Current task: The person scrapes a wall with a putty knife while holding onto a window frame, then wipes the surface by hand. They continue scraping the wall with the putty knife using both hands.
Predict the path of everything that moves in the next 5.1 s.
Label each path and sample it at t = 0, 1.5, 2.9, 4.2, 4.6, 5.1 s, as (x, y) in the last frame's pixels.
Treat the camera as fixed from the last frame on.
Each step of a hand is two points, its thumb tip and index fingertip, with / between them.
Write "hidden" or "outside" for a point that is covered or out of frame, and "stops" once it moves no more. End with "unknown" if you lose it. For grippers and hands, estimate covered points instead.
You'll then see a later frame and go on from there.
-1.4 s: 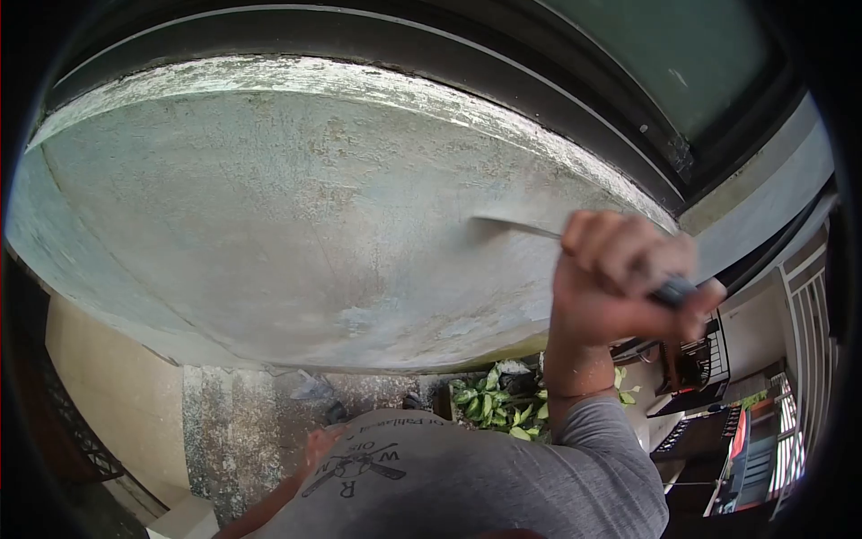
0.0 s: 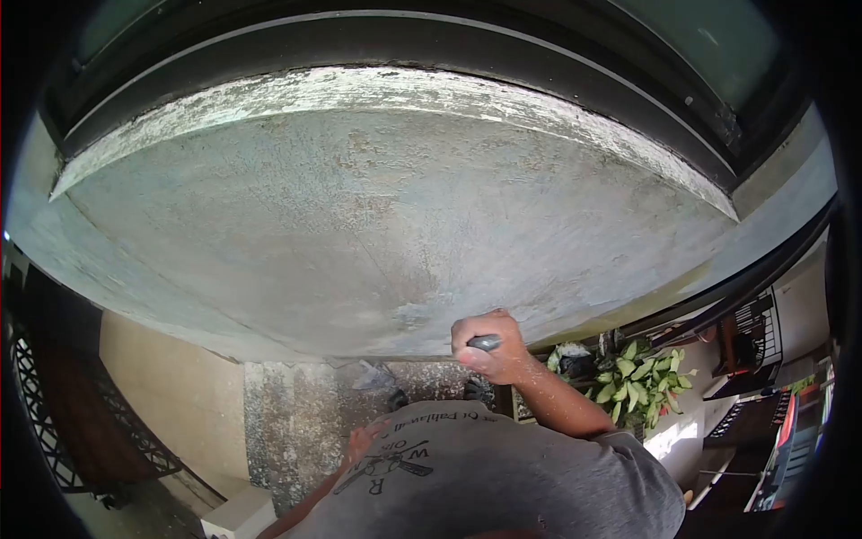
putty knife with dark handle: (481, 342) (573, 475) (511, 485) (446, 346) (461, 305) (469, 290)
left hand: (346, 442)/(373, 425) (420, 467)/(411, 452) (508, 473)/(513, 468) (440, 353)/(441, 356) (462, 303)/(453, 328) (469, 290)/(471, 310)
right hand: (467, 365)/(467, 358) (591, 469)/(582, 470) (512, 505)/(503, 498) (451, 364)/(432, 370) (466, 323)/(445, 336) (471, 311)/(451, 327)

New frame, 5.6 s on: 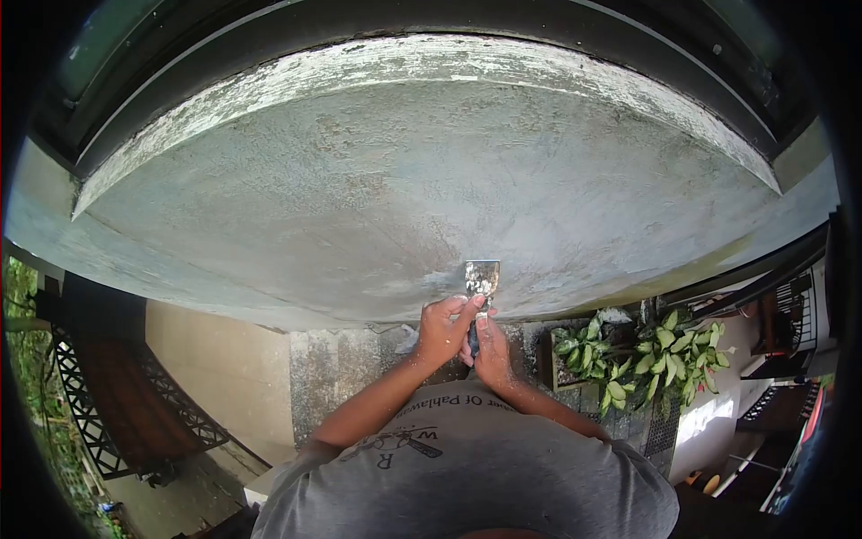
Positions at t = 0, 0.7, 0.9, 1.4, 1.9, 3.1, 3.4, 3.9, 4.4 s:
putty knife with dark handle: (478, 299) (505, 254) (506, 246) (502, 298) (523, 268) (461, 286) (463, 265) (465, 264) (472, 302)
left hand: (480, 299)/(482, 315) (505, 250)/(506, 272) (508, 245)/(511, 274) (505, 297)/(497, 319) (525, 266)/(523, 284) (461, 282)/(465, 299) (463, 257)/(465, 273) (464, 261)/(467, 275) (477, 297)/(469, 316)
right hand: (483, 317)/(467, 332) (509, 277)/(487, 302) (510, 276)/(486, 299) (507, 311)/(490, 333) (530, 283)/(512, 314) (462, 303)/(451, 326) (461, 287)/(444, 313) (464, 288)/(447, 306) (469, 325)/(457, 334)

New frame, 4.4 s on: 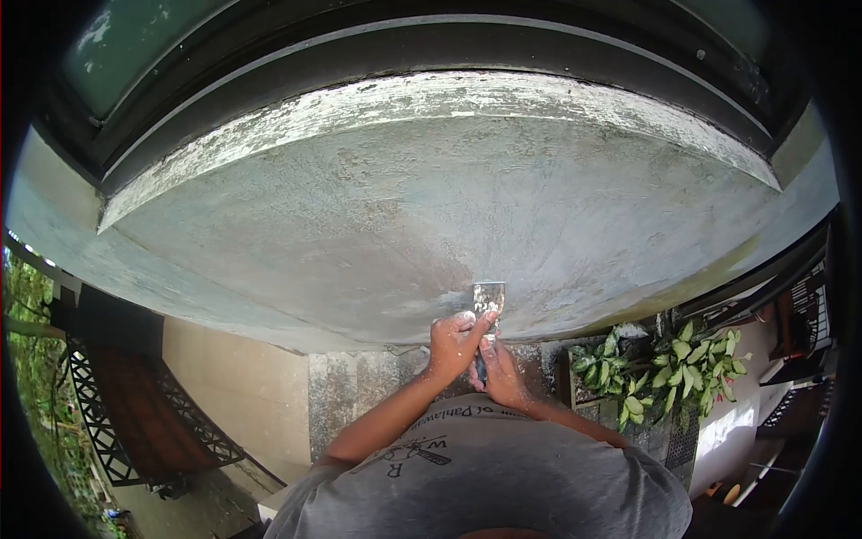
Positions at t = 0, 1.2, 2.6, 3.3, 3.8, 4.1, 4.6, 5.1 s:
putty knife with dark handle: (486, 319) (504, 279) (511, 264) (496, 269) (497, 258) (494, 249) (501, 261) (531, 249)
left hand: (490, 315)/(483, 333) (507, 272)/(497, 298) (520, 248)/(520, 256) (503, 253)/(503, 266) (503, 237)/(507, 251) (495, 233)/(495, 245) (507, 240)/(503, 253) (542, 216)/(536, 246)
right hand: (483, 341)/(472, 351) (498, 307)/(485, 321) (528, 291)/(491, 317) (512, 292)/(477, 317) (516, 284)/(477, 309) (514, 276)/(473, 304) (524, 282)/(478, 307) (548, 273)/(506, 299)

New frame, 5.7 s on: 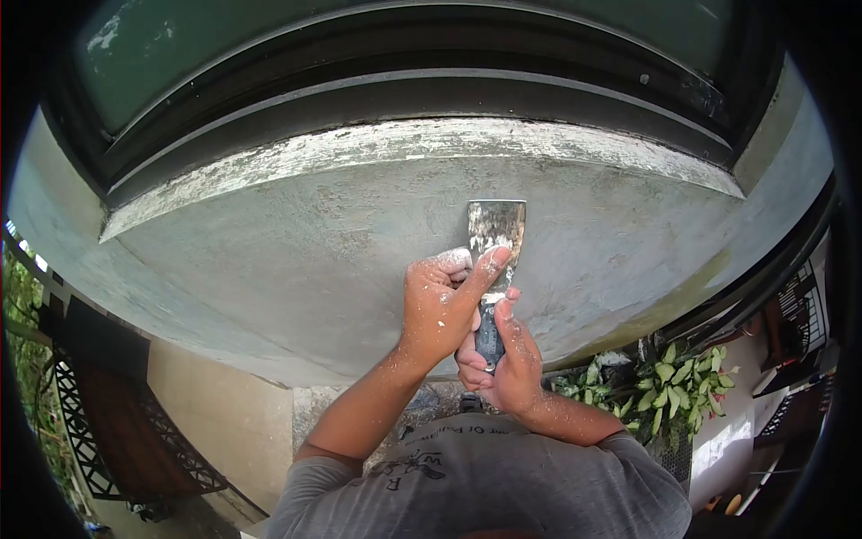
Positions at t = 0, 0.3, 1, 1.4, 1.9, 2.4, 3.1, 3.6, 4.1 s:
putty knife with dark handle: (494, 279) (493, 273) (487, 263) (483, 252) (456, 270) (442, 266) (410, 296) (394, 293) (398, 286)
left hand: (503, 247)/(504, 264) (502, 243)/(503, 267) (489, 236)/(491, 253) (488, 228)/(491, 246) (462, 238)/(464, 265) (447, 245)/(449, 270) (400, 292)/(418, 307) (386, 312)/(382, 339) (378, 312)/(382, 328)
right hand: (509, 297)/(473, 321) (512, 295)/(472, 320) (505, 287)/(465, 314) (501, 279)/(462, 308) (474, 291)/(438, 319) (457, 301)/(423, 324) (437, 317)/(408, 339) (422, 323)/(389, 352) (428, 320)/(398, 346)

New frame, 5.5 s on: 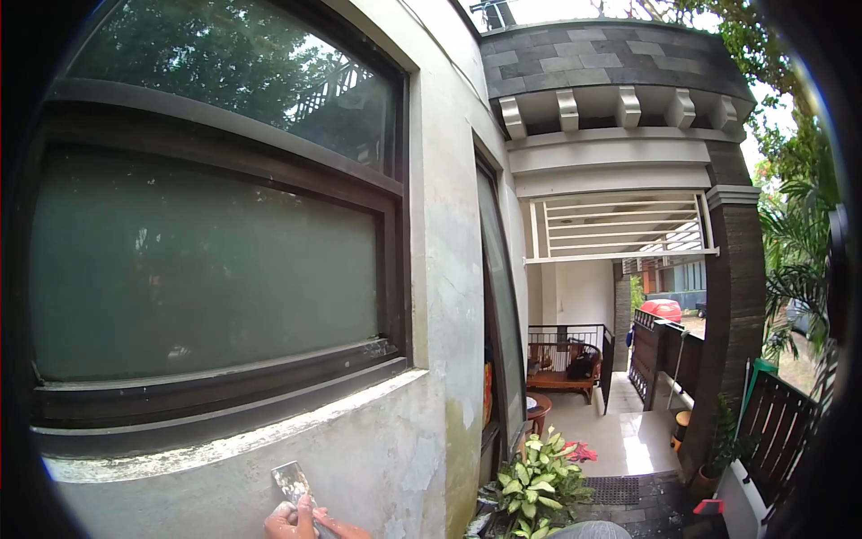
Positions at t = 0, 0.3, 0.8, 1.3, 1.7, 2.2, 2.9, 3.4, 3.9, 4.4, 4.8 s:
putty knife with dark handle: (300, 499) (298, 493) (282, 497) (288, 507) (291, 509) (280, 496) (272, 502) (281, 521) (286, 519) (279, 511) (278, 508)
left hand: (303, 500)/(312, 512) (299, 494)/(310, 505) (280, 495)/(281, 517) (286, 498)/(295, 515) (286, 494)/(295, 513) (267, 479)/(286, 502) (260, 488)/(276, 510) (269, 501)/(282, 525) (275, 501)/(289, 525) (267, 489)/(281, 518) (267, 488)/(278, 516)
right hand: (323, 513)/(311, 528) (316, 505)/(309, 527) (300, 508)/(291, 530) (303, 516)/outside (305, 520)/(300, 537) (301, 503)/(292, 522) (293, 510)/(282, 533) (302, 525)/outside (307, 527)/outside (300, 518)/outside (299, 516)/outside

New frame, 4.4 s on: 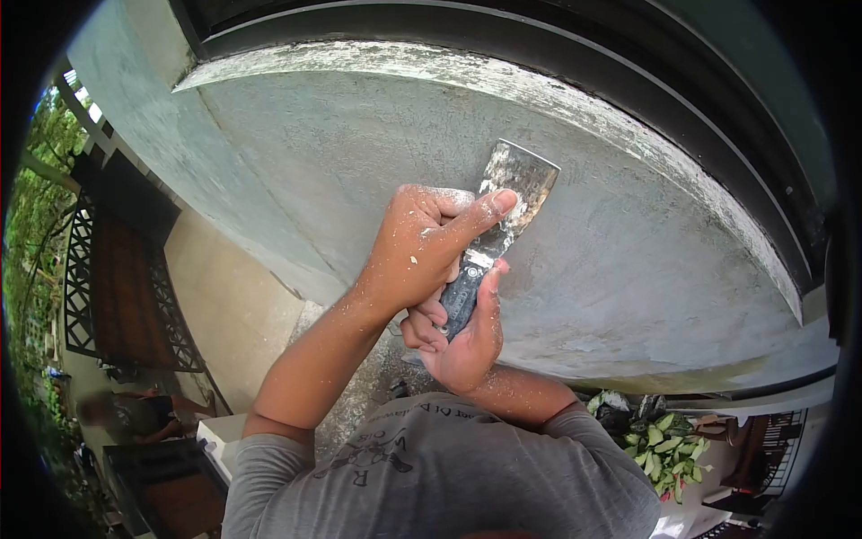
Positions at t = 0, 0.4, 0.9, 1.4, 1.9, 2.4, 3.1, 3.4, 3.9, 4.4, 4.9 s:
putty knife with dark handle: (493, 236) (497, 231) (504, 235) (507, 252) (513, 259) (510, 256) (525, 256) (536, 236) (504, 256) (497, 244) (485, 242)
left hand: (508, 196)/(483, 246) (510, 194)/(483, 240) (519, 197)/(491, 243) (524, 209)/(496, 256) (530, 216)/(517, 257) (522, 207)/(508, 244) (542, 218)/(512, 262) (556, 190)/(526, 239) (519, 211)/(496, 258) (513, 200)/(486, 248) (498, 200)/(478, 246)
right hand: (510, 269)/(440, 277) (512, 264)/(441, 271) (519, 268)/(446, 270) (527, 279)/(465, 285) (527, 293)/(478, 298) (519, 283)/(471, 289) (534, 284)/(488, 286) (548, 265)/(497, 268) (519, 280)/(467, 287) (512, 271)/(457, 277) (498, 271)/(444, 273)

